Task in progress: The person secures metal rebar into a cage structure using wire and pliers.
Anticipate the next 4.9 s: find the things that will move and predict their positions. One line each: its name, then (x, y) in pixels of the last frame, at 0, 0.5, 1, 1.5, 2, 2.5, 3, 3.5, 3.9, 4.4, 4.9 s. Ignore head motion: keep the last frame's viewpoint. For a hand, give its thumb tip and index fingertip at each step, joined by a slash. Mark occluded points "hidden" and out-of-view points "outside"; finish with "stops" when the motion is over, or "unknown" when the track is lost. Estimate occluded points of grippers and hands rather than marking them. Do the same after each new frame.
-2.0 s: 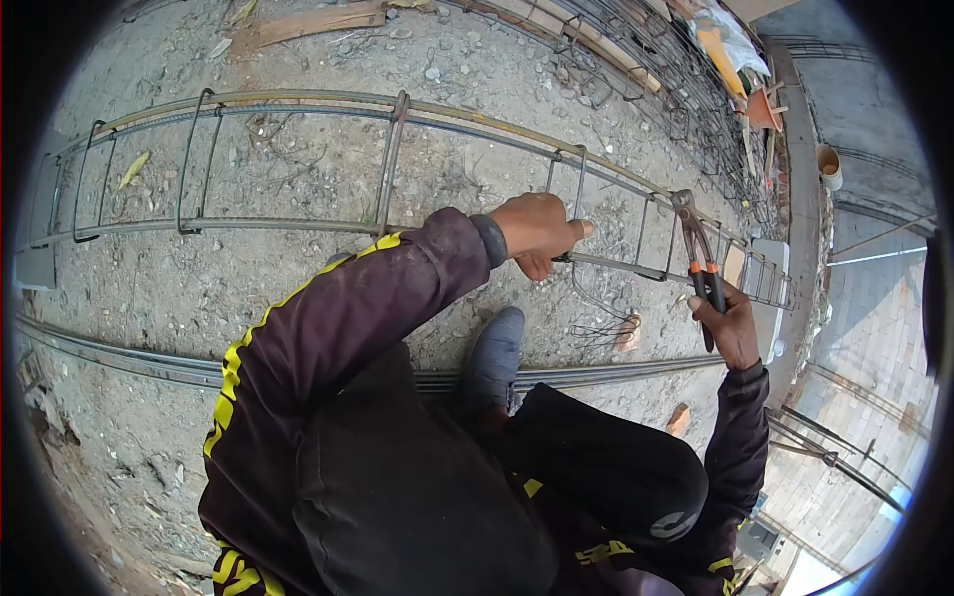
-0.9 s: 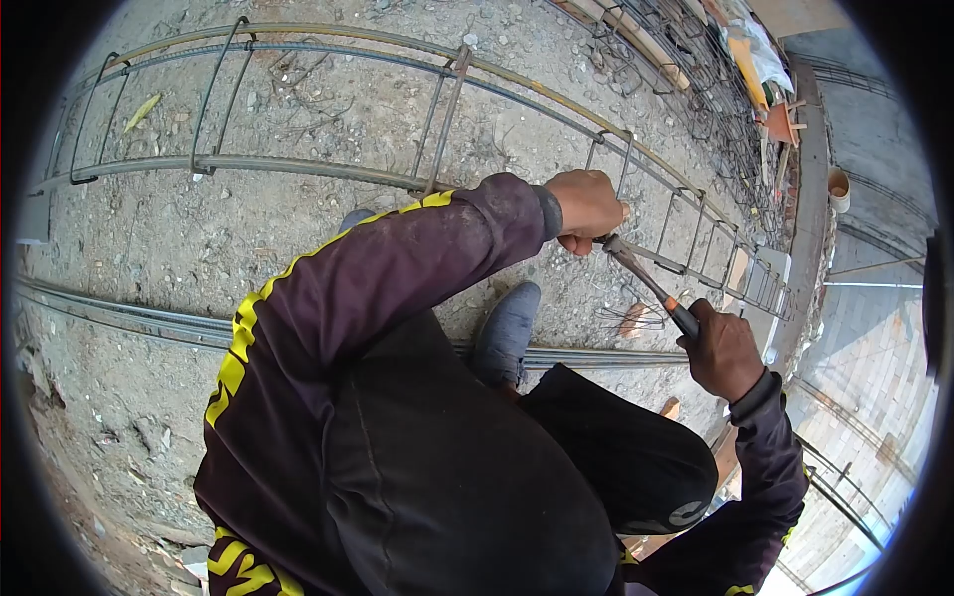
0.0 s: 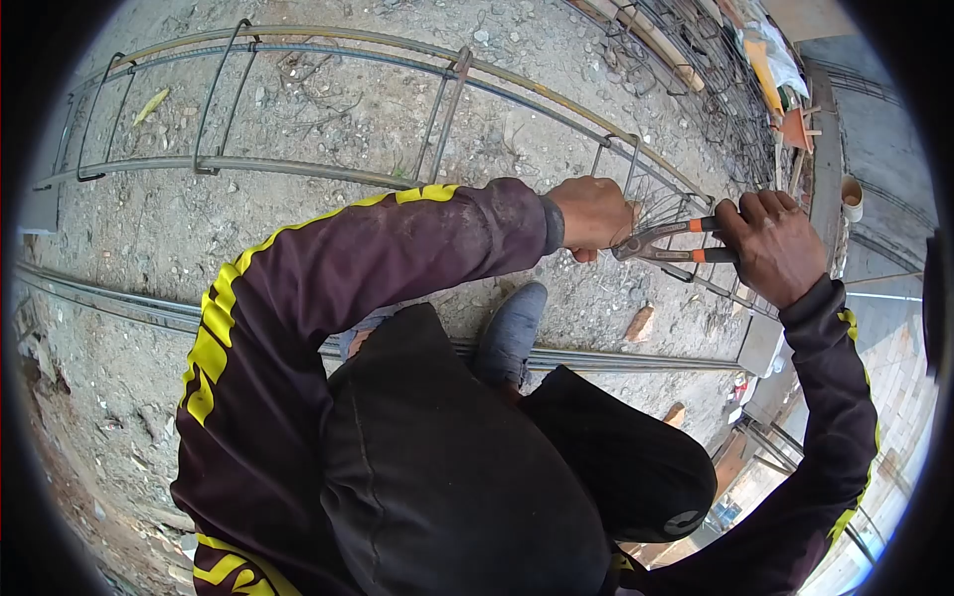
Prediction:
pliers with orange and black handles: (689, 240) (667, 289) (583, 300) (618, 327) (616, 343) (612, 347) (602, 354) (608, 345) (597, 349) (596, 341) (580, 330)
thin tie wire: (644, 213) (660, 235) (636, 286) hidden hidden hidden hidden hidden hidden hidden hidden
left hand: (637, 213)/(599, 242) (639, 217)/(591, 232) (635, 214)/(590, 229) (622, 351)/(670, 342) (590, 312)/(595, 266) (649, 287)/(642, 319) (635, 288)/(642, 315) (641, 277)/(658, 277) (645, 294)/(668, 298) (649, 269)/(672, 271) (648, 271)/(665, 274)
right hand: (731, 234)/(737, 220) (697, 334)/(706, 319) (574, 345)/(583, 344) (611, 377)/(609, 377) (639, 388)/(622, 395) (618, 374)/(632, 347) (621, 389)/(610, 404) (618, 383)/(652, 351) (569, 378)/(595, 384) (572, 364)/(586, 379) (602, 376)/(590, 415)

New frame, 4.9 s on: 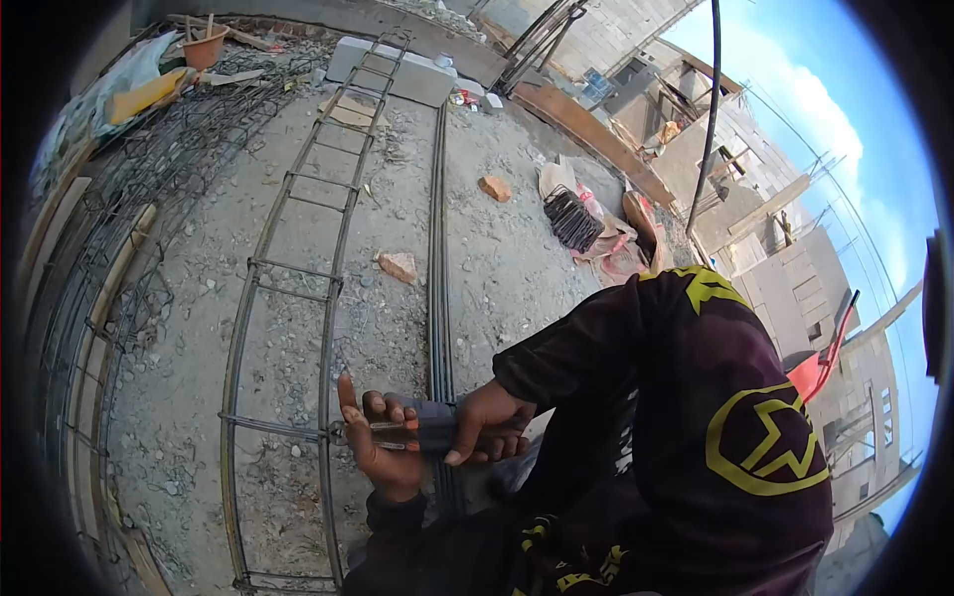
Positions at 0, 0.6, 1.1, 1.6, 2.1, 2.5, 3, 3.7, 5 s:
pliers with orange and black handles: (410, 435) (394, 397) (422, 393) (410, 361) (296, 241) stops
thin tie wire: hidden hidden (406, 434) (422, 457) (367, 440) (351, 447) (316, 439) (277, 440) (225, 420)
left hand: (344, 414)/(341, 375) (380, 411)/(369, 382) (385, 419)/(379, 393) (396, 437)/(410, 434) (373, 437)/(386, 430) (318, 447)/(323, 414) (285, 453)/(302, 444) (248, 439)/(268, 440) (222, 422)/(219, 421)
right hand: (449, 465)/(485, 458) (455, 393)/(432, 388) (450, 414)/(429, 403) (445, 368)/(395, 354) (325, 286)/(306, 254) (347, 437)/(325, 444) (339, 445)/(347, 432) (285, 425)/(289, 418) (265, 428)/(254, 419)

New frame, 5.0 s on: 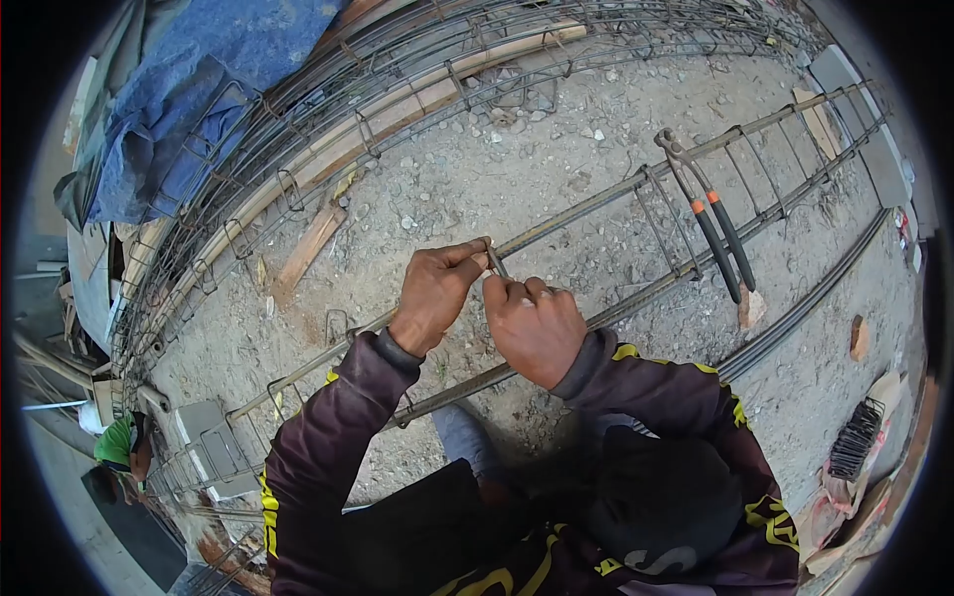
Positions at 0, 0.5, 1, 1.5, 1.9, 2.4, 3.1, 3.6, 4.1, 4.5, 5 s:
thin tie wire: (489, 262) (485, 261) (484, 264) (478, 278) (484, 261) (492, 238) (495, 237) (495, 235) (500, 239) (505, 242) (513, 259)
left hand: (484, 260)/(487, 251) (486, 248)/(487, 254) (487, 239)/(483, 253) (493, 251)/(493, 246) (469, 238)/(478, 234) (487, 253)/(489, 250) stops
right hand: (510, 306)/(510, 293) (504, 310)/(504, 291) (506, 320)/(509, 307) (482, 335)/(492, 325) (466, 279)/(469, 272) (493, 226)/(494, 218) (507, 229)/(494, 214) (530, 225)/(502, 219) (504, 227)/(516, 236) (515, 238)/(516, 231) (534, 282)/(533, 247)

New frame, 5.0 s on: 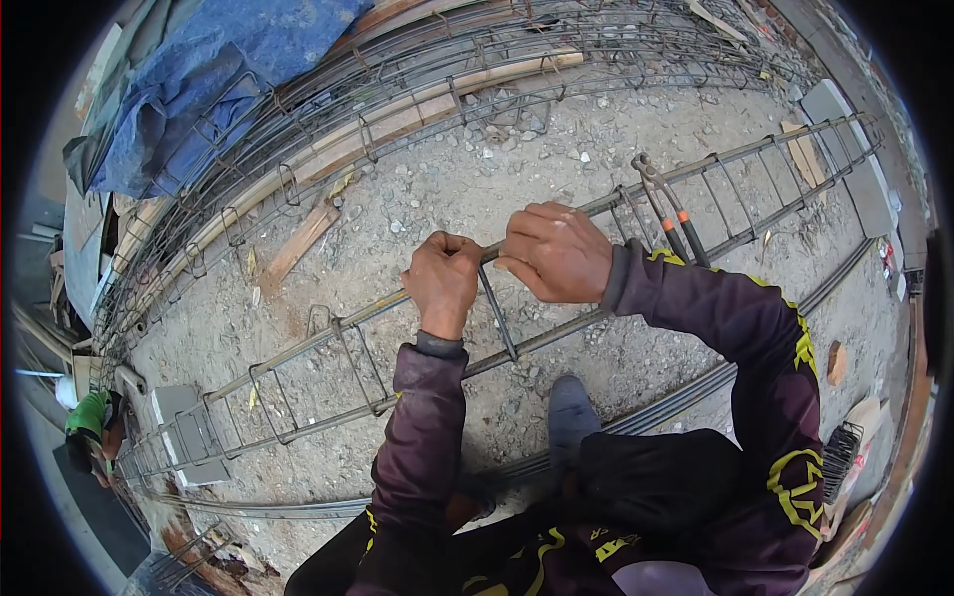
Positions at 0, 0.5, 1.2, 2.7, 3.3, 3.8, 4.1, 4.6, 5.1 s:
thin tie wire: (490, 258) (499, 262) (512, 263) hidden (480, 275) (481, 252) (485, 239) (462, 238) (474, 237)
left hand: (471, 247)/(469, 251) (472, 245)/(469, 250) (473, 247)/(471, 252) (464, 254)/(463, 254) (462, 262)/(467, 253) (475, 279)/(467, 254) (470, 277)/(463, 248) (470, 271)/(414, 228) (473, 272)/(432, 230)
right hand: (508, 278)/(510, 248) (518, 283)/(519, 251) (524, 263)/(526, 261) (494, 273)/(481, 269) (502, 287)/(498, 289) (490, 248)/(494, 244) (492, 241)/(493, 232) (447, 246)/(438, 243) (457, 245)/(472, 231)

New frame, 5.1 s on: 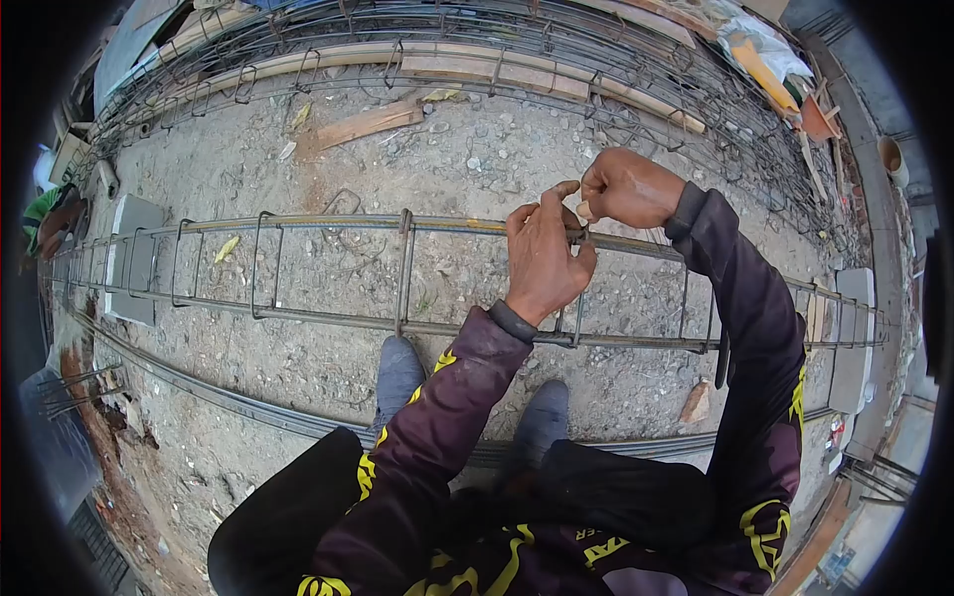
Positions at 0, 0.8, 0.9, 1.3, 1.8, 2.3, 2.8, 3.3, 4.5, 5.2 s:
pliers with orange and black handles: (721, 365) (735, 306) (741, 305) (733, 273) (637, 180) (596, 171) (614, 221) (625, 285) (601, 251) (627, 217)
thin tie wire: (581, 218) (614, 188) (614, 188) (614, 188) (588, 222) (583, 227) (586, 228) hidden hidden hidden
left hand: (586, 248)/(575, 189) (593, 253)/(581, 240) (590, 253)/(579, 239) (588, 255)/(586, 263) (583, 264)/(584, 263) (585, 268)/(586, 259) (586, 271)/(583, 250) (582, 267)/(583, 243) (591, 258)/(598, 239) (596, 258)/(604, 241)
right hand: (591, 216)/(607, 214) (717, 339)/(744, 308) (729, 335)/(743, 308) (734, 302)/(722, 278) (701, 155)/(630, 144) (669, 138)/(613, 126) (700, 229)/(686, 202) (649, 325)/(674, 302) (668, 310)/(662, 236) (704, 227)/(683, 207)

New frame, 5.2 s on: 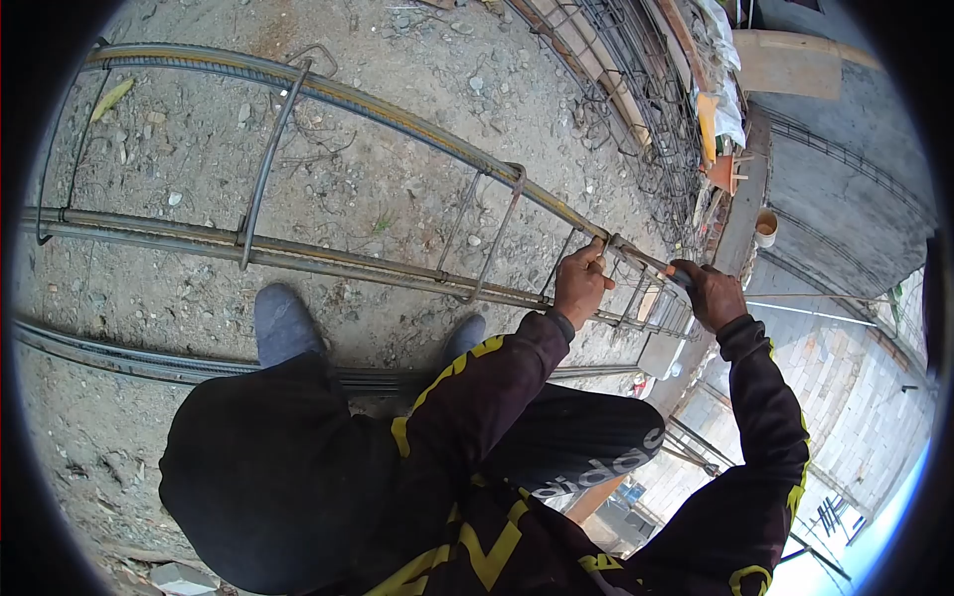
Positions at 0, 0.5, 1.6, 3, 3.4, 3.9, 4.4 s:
pliers with orange and black handles: (665, 268) (658, 289) (666, 278) (650, 255) (637, 250) (648, 262) (689, 309)
left hand: (601, 258)/(602, 241) (596, 260)/(602, 239) (632, 297)/(636, 268) (693, 272)/(692, 264) (689, 274)/(683, 272) (685, 288)/(706, 261) (719, 292)/(727, 197)
right hand: (687, 285)/(679, 264) (663, 336)/(666, 318) (688, 316)/(692, 297) (714, 286)/(718, 272) (699, 289)/(705, 285) (700, 297)/(715, 279) (695, 344)/(690, 334)

